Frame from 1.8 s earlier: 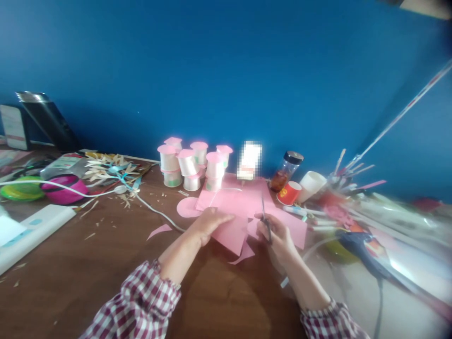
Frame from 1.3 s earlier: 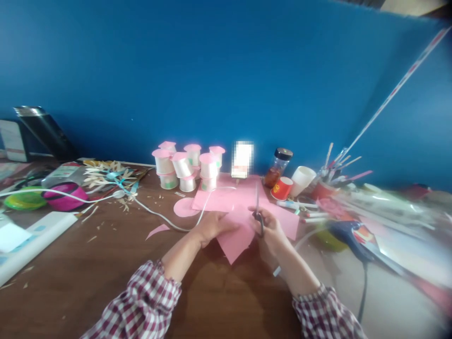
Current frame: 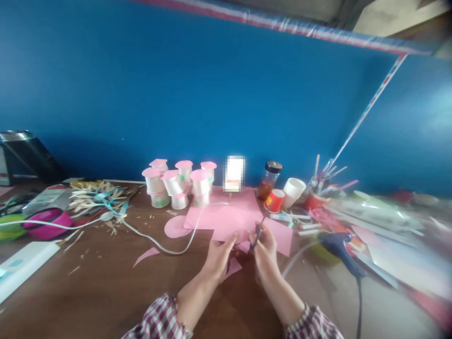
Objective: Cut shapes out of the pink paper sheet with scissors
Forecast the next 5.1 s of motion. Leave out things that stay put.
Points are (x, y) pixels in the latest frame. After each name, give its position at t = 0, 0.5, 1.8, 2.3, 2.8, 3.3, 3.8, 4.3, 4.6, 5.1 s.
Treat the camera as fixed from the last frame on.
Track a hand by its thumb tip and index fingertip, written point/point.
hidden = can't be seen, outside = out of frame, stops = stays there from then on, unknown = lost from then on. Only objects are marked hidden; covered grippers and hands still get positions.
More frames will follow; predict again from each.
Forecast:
black-handled scissors: (259, 229) (256, 228) (257, 227) (239, 236) stops
small pink paper piece: (232, 227) (230, 229) (233, 231) (216, 220) stops
left hand: (238, 231)/(238, 238) (237, 232)/(235, 237) (241, 233)/(237, 236) (224, 225)/(223, 229) (227, 226)/(226, 234) (228, 227)/(227, 233) (228, 228)/(226, 232) stops
right hand: (249, 228)/(254, 222) (246, 229)/(251, 225) (247, 229)/(252, 222) (231, 239)/(230, 237) (229, 242)/(228, 242) stops

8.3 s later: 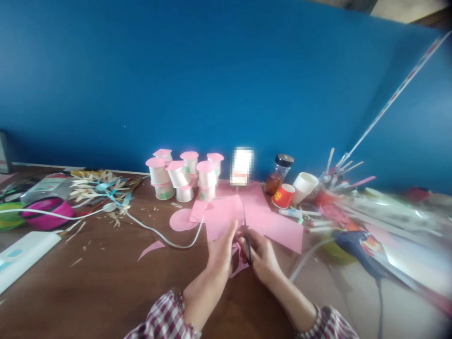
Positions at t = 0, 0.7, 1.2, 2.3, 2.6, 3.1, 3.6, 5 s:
right hand: (237, 241)/(236, 239) (239, 241)/(239, 240) (241, 238)/(239, 239) (241, 239)/(242, 243) stops

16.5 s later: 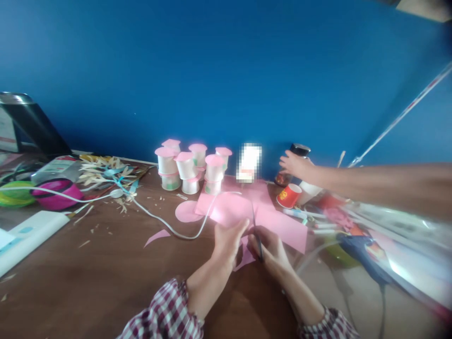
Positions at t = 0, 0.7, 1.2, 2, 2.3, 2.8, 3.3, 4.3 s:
right hand: (247, 239)/(246, 236) (247, 238)/(251, 241) (246, 240)/(248, 241) (247, 240)/(246, 238) (246, 239)/(247, 239) (247, 239)/(249, 242) (246, 241)/(250, 243) (248, 239)/(253, 243)

